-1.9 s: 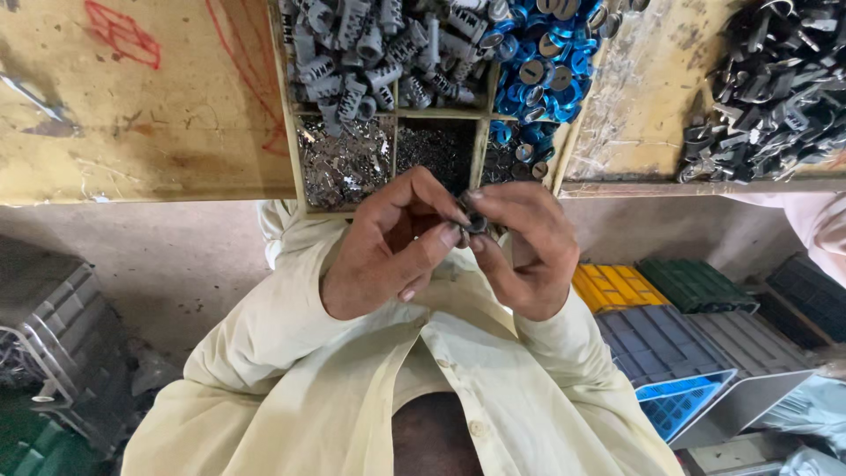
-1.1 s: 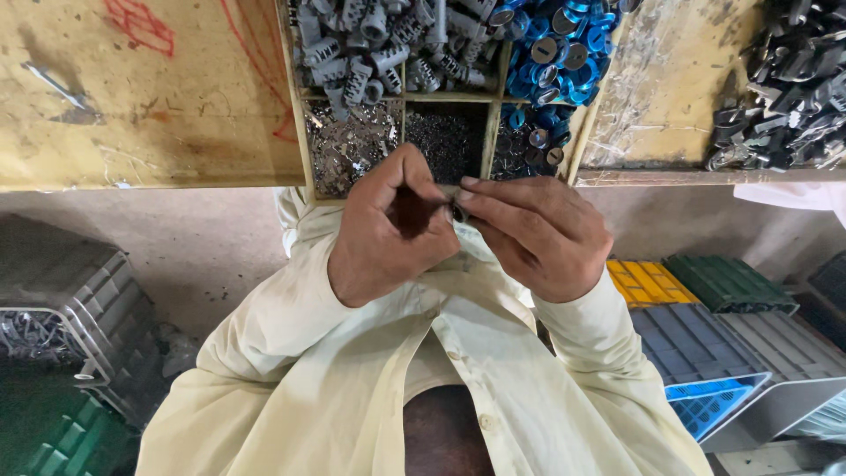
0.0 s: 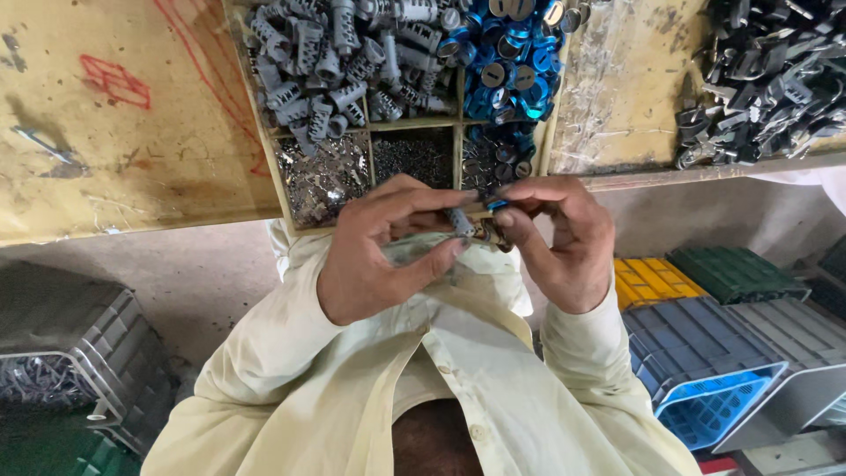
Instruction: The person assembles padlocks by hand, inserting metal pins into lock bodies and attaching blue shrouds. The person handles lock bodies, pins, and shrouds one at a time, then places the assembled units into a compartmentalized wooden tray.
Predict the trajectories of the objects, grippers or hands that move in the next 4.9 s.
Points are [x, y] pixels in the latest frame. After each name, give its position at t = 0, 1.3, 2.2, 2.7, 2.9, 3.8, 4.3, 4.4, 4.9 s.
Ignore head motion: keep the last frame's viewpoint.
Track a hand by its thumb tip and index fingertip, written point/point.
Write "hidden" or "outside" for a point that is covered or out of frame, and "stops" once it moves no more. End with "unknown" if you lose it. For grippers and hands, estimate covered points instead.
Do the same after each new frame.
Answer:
gray slotted lock cylinder: [460, 222] [469, 256] [435, 244] [423, 247] [421, 244] [614, 76] stops
blue lock cap: [496, 204] [485, 261] [453, 244] [442, 247] [436, 241] [609, 94] [613, 88] stops
black-headed keys on a ring: hidden [705, 144] [498, 227] [472, 247] [467, 239] [602, 115] [606, 121] stops
small metal shutter piece: hidden hidden hidden hidden hidden hidden hidden [340, 207] [327, 244]
left hand: [451, 250]/[463, 202] [477, 273]/[491, 241] [443, 258]/[452, 229] [428, 257]/[434, 238] [433, 259]/[433, 228] [351, 203]/[340, 187] [338, 214]/[324, 199] [337, 211]/[322, 197] [316, 245]/[337, 236]
right hand: [503, 215]/[512, 191] [696, 139]/[724, 126] [496, 238]/[509, 226] [469, 260]/[480, 243] [475, 246]/[478, 225] [611, 119]/[607, 99] [416, 188]/[418, 176] [414, 189]/[417, 171] [406, 196]/[411, 182]

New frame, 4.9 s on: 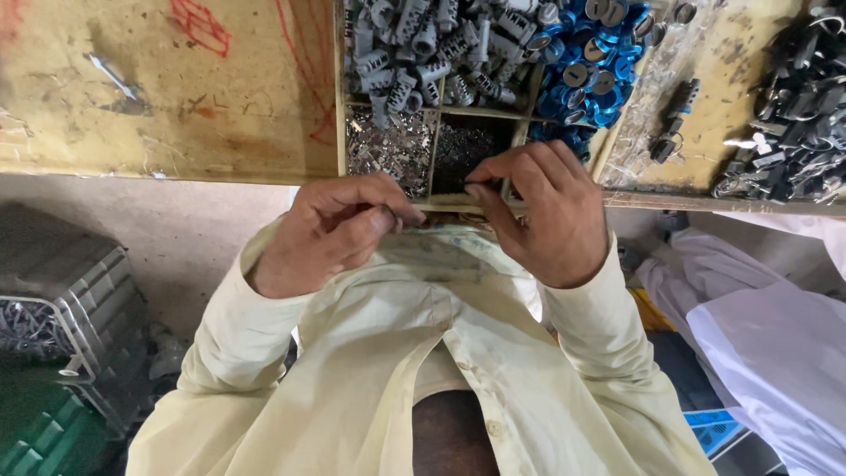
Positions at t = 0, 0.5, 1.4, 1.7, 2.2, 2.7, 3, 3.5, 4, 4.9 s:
gray slotted lock cylinder: hidden hidden hidden hidden hidden hidden hidden hidden [499, 225] [521, 253]
small metal shutter piece: [397, 222] [441, 202] [499, 231] [495, 226] [503, 223] [528, 222] [510, 221] [426, 211] [483, 228] hidden
left hand: [387, 222]/[407, 216] [431, 204]/[427, 188] [484, 233]/[495, 215] [478, 240]/[485, 214] [493, 234]/[501, 218] [509, 219]/[527, 221] [494, 232]/[498, 223] [414, 221]/[421, 209] [468, 241]/[465, 224] [508, 269]/[519, 237]
right hand: [474, 189]/[485, 175] [482, 197]/[491, 186] [508, 238]/[511, 227] [518, 228]/[539, 211] [561, 215]/[572, 202] [534, 226]/[558, 223] [508, 232]/[539, 235] [483, 141]/[494, 110] [502, 232]/[516, 209] [506, 252]/[536, 247]

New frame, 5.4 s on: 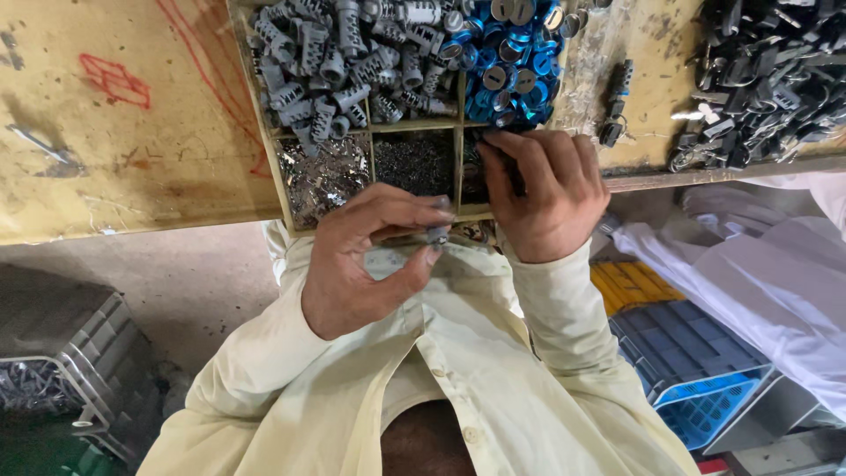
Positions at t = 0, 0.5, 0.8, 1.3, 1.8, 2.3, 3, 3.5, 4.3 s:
gray slotted lock cylinder: [621, 77] [621, 77] [621, 77] [621, 77] [621, 77] [606, 186] [469, 165] [462, 251] hidden
blue lock cap: [619, 94] [619, 94] [619, 94] [619, 94] [619, 94] [566, 125] [475, 180] [484, 228] hidden
black-headed keys on a ring: [612, 127] [612, 127] [612, 127] [612, 127] [612, 127] [599, 146] [465, 227] [509, 196] hidden
gray slotted lock cylinder: [438, 233] [456, 239] [457, 243] [481, 253] [477, 248] [472, 242] [426, 244] [428, 175] hidden
blue lock cap: hidden [473, 229] [464, 248] [497, 258] [494, 251] [489, 245] [480, 216] [468, 178] hidden
left hand: [425, 257]/[437, 220] [447, 255]/[462, 223] [449, 263]/[460, 227] [484, 275]/[500, 243] [478, 266]/[495, 235] [469, 262]/[490, 233] [427, 251]/[437, 231] [370, 274]/[371, 240] [344, 226]/[344, 197]
right hand: [491, 146]/[501, 135] [481, 242]/[500, 217] [478, 252]/[481, 233] [609, 161]/[641, 136] [614, 147]/[660, 132] [613, 176]/[626, 144] [459, 267]/[484, 239] [466, 257]/[508, 154] [420, 215]/[421, 204]

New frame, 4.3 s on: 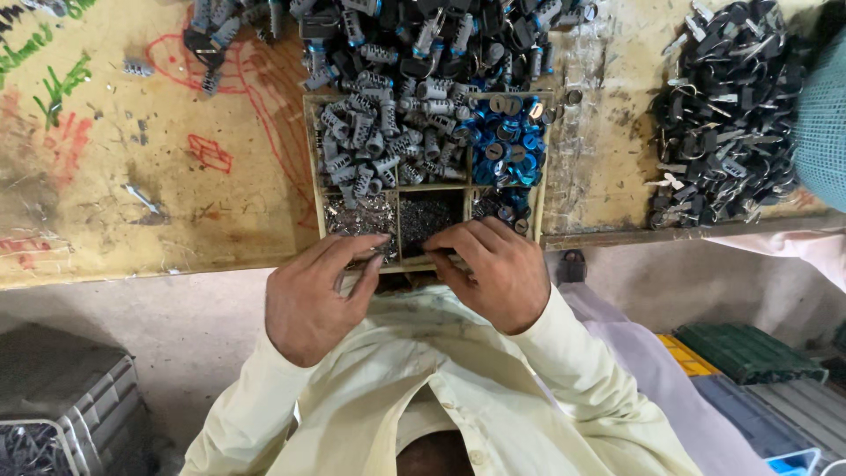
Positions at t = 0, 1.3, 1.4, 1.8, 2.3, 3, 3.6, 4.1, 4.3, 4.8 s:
small metal shutter piece: hidden [450, 276] [451, 276] [450, 275] [440, 268] [468, 273] [457, 256] [492, 265] [487, 262] [484, 263]
left hand: [377, 260]/[379, 238] [437, 278]/[441, 265] [437, 277]/[442, 265] [436, 288]/[439, 267] [434, 276]/[433, 261] [453, 273]/[462, 263] [447, 264]/[459, 257] [474, 270]/[489, 269] [471, 268]/[487, 267] [468, 267]/[483, 265]
right hand: [435, 256]/[436, 246] [465, 282]/[462, 273] [464, 284]/[462, 275] [462, 284]/[475, 270] [487, 240]/[489, 231] [479, 273]/[490, 264] [508, 248]/[510, 242] [496, 266]/[510, 266] stops

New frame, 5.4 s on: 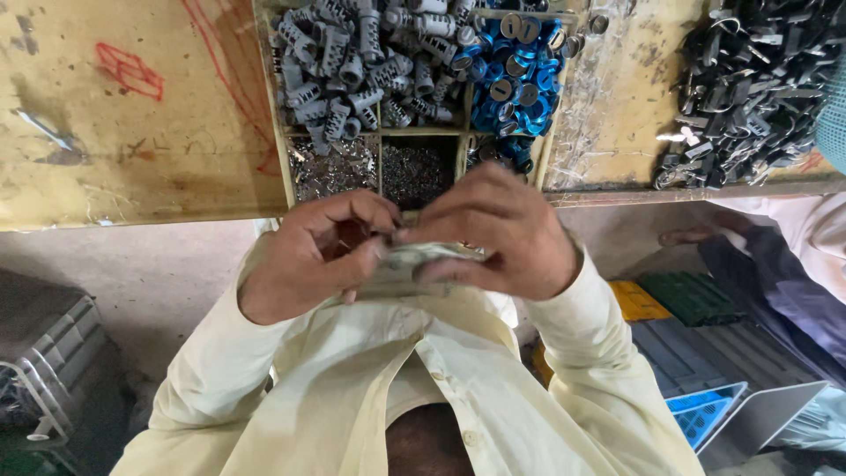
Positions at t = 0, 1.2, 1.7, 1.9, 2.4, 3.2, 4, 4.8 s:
gray slotted lock cylinder: hidden [454, 247] [486, 276] [459, 276] [466, 232] [476, 236] [474, 256] [449, 245]
blue lock cap: hidden hidden hidden hidden [501, 204] [481, 242] [488, 262] [466, 246]
black-headed keys on a ring: hidden hidden hidden hidden hidden hidden [712, 170] [524, 234]
left hand: [380, 250]/[387, 236] [441, 257]/[425, 241] [473, 289]/[479, 259] [452, 281]/[469, 249] [462, 254]/[475, 208] [483, 248]/[500, 213] [504, 274]/[517, 241] [475, 265]/[488, 229]
right hand: [417, 243]/[414, 217] [462, 242]/[468, 229] [467, 269]/[485, 255] [461, 279]/[480, 285] [517, 214]/[522, 195] [510, 245]/[520, 233] [701, 169]/[735, 159] [530, 252]/[556, 228]

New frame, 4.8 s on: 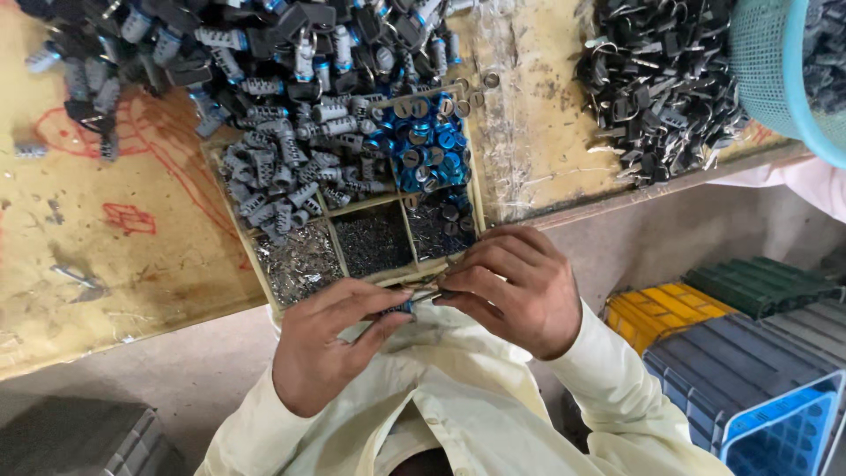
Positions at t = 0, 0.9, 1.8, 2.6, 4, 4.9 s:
gray slotted lock cylinder: [391, 309] [496, 176] stops
blue lock cap: [407, 307] [501, 187] stops
black-headed keys on a ring: [438, 290] hidden [505, 202] stops
small metal shutter piece: hidden hidden [252, 403] [389, 302] [385, 309] [392, 304]
left hand: [400, 326]/[402, 293] [293, 305]/[288, 293] [274, 394]/[275, 378] [371, 316]/[378, 295] [380, 320]/[380, 303] [384, 315]/[385, 302]
right hand: [441, 305]/[448, 282] [433, 233]/[432, 225] [363, 297]/[363, 286] [406, 296]/[404, 293] [423, 271]/[424, 262] [406, 309]/[413, 302]

